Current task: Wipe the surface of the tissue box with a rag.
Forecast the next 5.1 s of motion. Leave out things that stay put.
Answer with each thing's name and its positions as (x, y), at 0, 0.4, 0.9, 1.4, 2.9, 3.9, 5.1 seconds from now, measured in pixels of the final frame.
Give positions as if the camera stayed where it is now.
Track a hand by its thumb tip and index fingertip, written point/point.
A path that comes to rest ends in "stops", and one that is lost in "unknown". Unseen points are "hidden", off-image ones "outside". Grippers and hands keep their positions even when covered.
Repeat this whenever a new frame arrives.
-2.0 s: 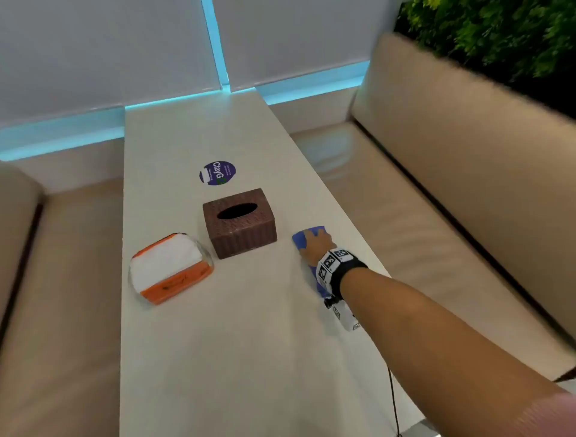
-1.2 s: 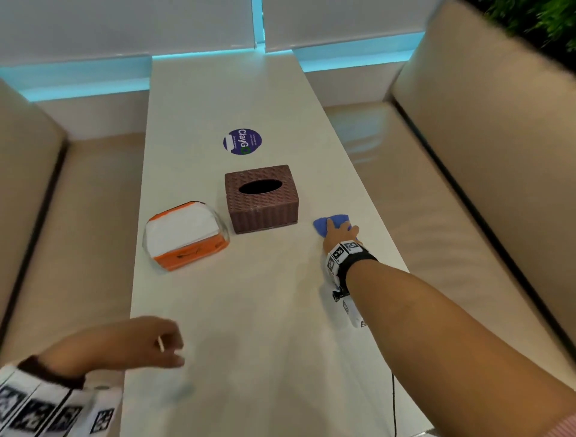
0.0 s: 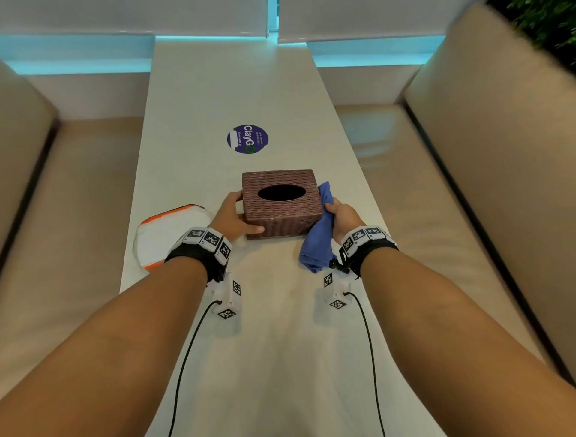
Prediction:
brown woven tissue box: (282, 203) (296, 212) (284, 220) (274, 220) (278, 215) (283, 212) (281, 217)
blue rag: (319, 234) (338, 255) (343, 220) (288, 225) (298, 221) (259, 227) (294, 220)
left hand: (261, 232)/(246, 196) (281, 235)/(262, 193) (277, 214)/(258, 216) (270, 211)/(268, 213) (275, 205)/(264, 214) (256, 199)/(257, 203) (271, 187)/(254, 212)
right hand: (325, 207)/(319, 199) (338, 223)/(326, 215) (329, 191)/(325, 202) (278, 193)/(278, 172) (305, 197)/(316, 175) (262, 233)/(251, 215) (284, 192)/(297, 175)

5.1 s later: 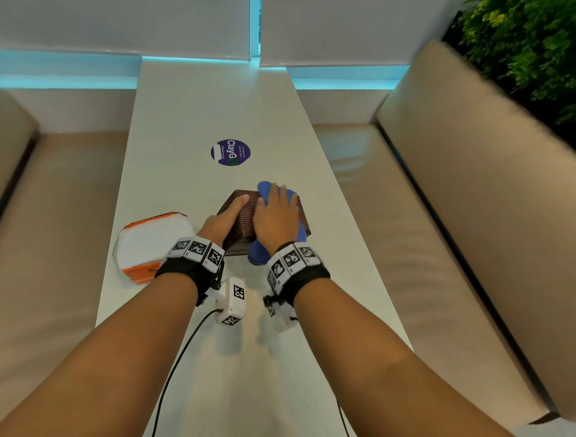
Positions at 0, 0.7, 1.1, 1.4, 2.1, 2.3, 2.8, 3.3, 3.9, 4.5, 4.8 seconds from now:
brown woven tissue box: (261, 223) (259, 226) (269, 226) (273, 222) (266, 232) (263, 234) (262, 235) (267, 232) (257, 220) (272, 229) (271, 238)
blue rag: (273, 224) (294, 239) (306, 243) (310, 235) (272, 239) (269, 239) (271, 240) (284, 242) (294, 251) (300, 245) (290, 247)
left hand: (251, 193)/(236, 218) (242, 200)/(232, 224) (237, 202)/(248, 227) (243, 210)/(251, 220) (261, 211)/(272, 220) (261, 210)/(269, 219) (253, 207)/(261, 228) (262, 205)/(264, 223) (232, 201)/(268, 208) (254, 212)/(259, 229) (260, 228)/(260, 241)
right hand: (263, 198)/(275, 183) (300, 203)/(296, 202) (311, 217)/(301, 223) (316, 195)/(309, 205) (270, 208)/(278, 189) (269, 209)/(273, 190) (270, 210)/(271, 189) (299, 207)/(297, 201) (293, 218)/(287, 226) (315, 211)/(312, 209) (301, 216)/(306, 205)

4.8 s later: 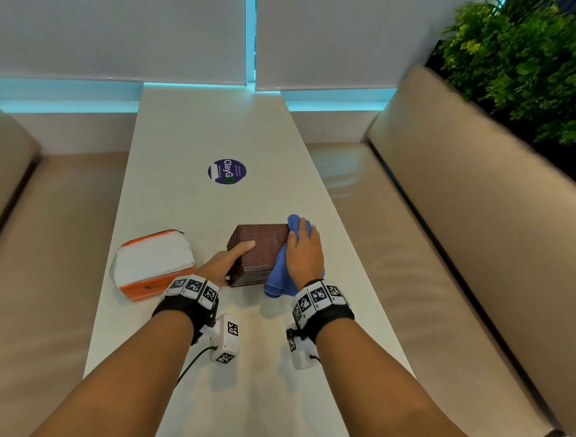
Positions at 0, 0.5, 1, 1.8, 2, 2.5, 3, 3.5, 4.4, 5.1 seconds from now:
brown woven tissue box: (265, 253) (263, 253) (266, 252) (261, 251) (262, 254) (264, 236) (264, 243) (260, 245) (268, 242) (275, 243)
blue rag: (284, 262) (285, 261) (262, 261) (280, 258) (289, 260) (305, 257) (287, 254) (271, 249) (296, 256) (314, 282)
left hand: (254, 244)/(255, 256) (250, 242)/(251, 255) (250, 238)/(252, 253) (247, 236)/(249, 251) (245, 240)/(248, 254) (231, 226)/(248, 234) (257, 219)/(260, 247) (264, 226)/(269, 239) (255, 220)/(253, 249) (259, 238)/(237, 229)
right hand: (295, 231)/(299, 221) (293, 231)/(292, 218) (262, 234)/(263, 215) (286, 230)/(286, 219) (297, 226)/(293, 227) (307, 225)/(296, 230) (295, 222)/(294, 216) (270, 220)/(271, 203) (298, 219)/(298, 228) (322, 240)/(318, 230)

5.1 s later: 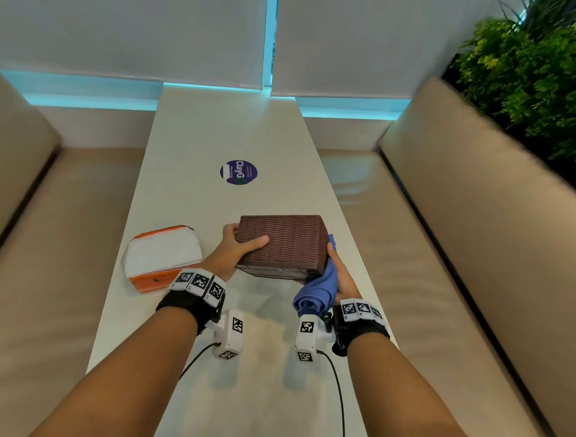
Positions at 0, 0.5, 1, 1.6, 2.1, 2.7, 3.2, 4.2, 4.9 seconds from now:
brown woven tissue box: (282, 245) (276, 254) (275, 257) (270, 259) (272, 260) stops
blue rag: (319, 286) (322, 282) (326, 252) (291, 244) (276, 241) (282, 242) (285, 262) (308, 255) (308, 259)
left hand: (267, 239)/(246, 228) (256, 265)/(272, 253) (273, 278)/(242, 221) (264, 286)/(247, 226) (263, 284)/(251, 227) (261, 287)/(253, 234) (259, 291)/(258, 245) (263, 288)/(258, 231) (262, 284)/(251, 230)
right hand: (329, 245)/(326, 234) (323, 238)/(307, 243) (306, 230)/(309, 237) (283, 235)/(293, 219) (258, 233)/(260, 215) (265, 240)/(261, 230) (249, 261)/(247, 253) (301, 236)/(305, 233) (305, 268)/(304, 251)

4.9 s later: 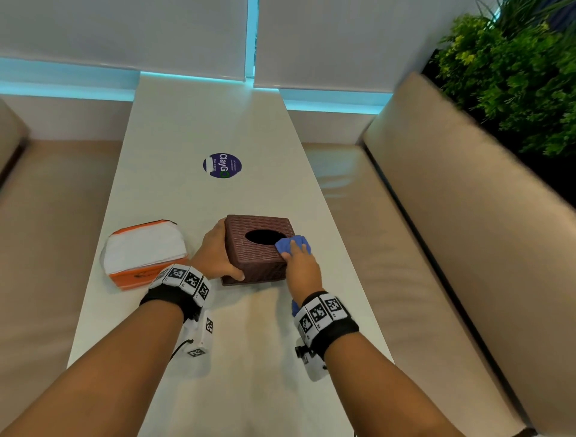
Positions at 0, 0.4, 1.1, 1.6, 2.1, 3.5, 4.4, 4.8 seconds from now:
blue rag: (293, 251) (257, 256) (254, 255) (249, 249) (279, 233) (324, 256) (295, 248) (279, 236)
left hand: (248, 277)/(236, 223) (248, 277)/(235, 225) (247, 280)/(227, 232) (253, 281)/(238, 238) (252, 279)/(231, 228) (241, 302)/(250, 199) (247, 281)/(234, 224) (246, 281)/(233, 226)
right hand: (291, 261)/(290, 243) (266, 272)/(257, 246) (254, 262)/(247, 242) (230, 235)/(240, 212) (273, 219)/(279, 210) (298, 235)/(300, 219) (293, 229)/(293, 215) (269, 227)/(271, 222)

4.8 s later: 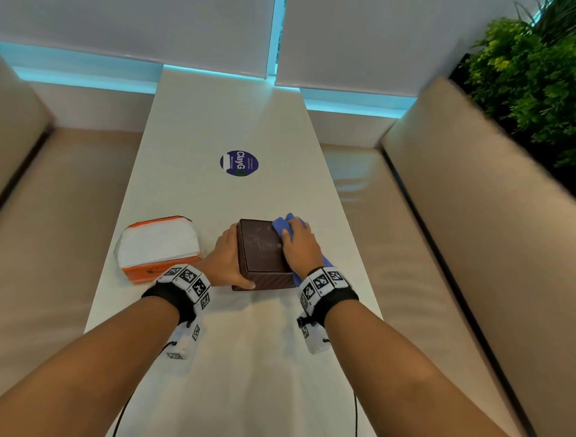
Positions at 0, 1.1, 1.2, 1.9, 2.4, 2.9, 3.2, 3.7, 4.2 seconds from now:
brown woven tissue box: (270, 254) (270, 253) (270, 255) (270, 254) (269, 254) (266, 248) (269, 245) (259, 238) (262, 230)
blue rag: (293, 241) (278, 257) (281, 250) (278, 241) (291, 256) (262, 245) (262, 240) (303, 244) (313, 245)
left hand: (258, 285)/(247, 227) (252, 286)/(248, 235) (252, 285)/(247, 232) (257, 286)/(246, 235) (255, 285)/(245, 230) (250, 281)/(239, 230) (249, 276)/(238, 232) (243, 271)/(238, 216) (244, 260)/(240, 207)
right hand: (284, 231)/(286, 225) (249, 265)/(245, 252) (261, 247)/(257, 233) (254, 230)/(252, 221) (271, 253)/(272, 238) (252, 238)/(253, 223) (236, 233)/(237, 219) (310, 219)/(310, 215) (302, 247)/(316, 235)

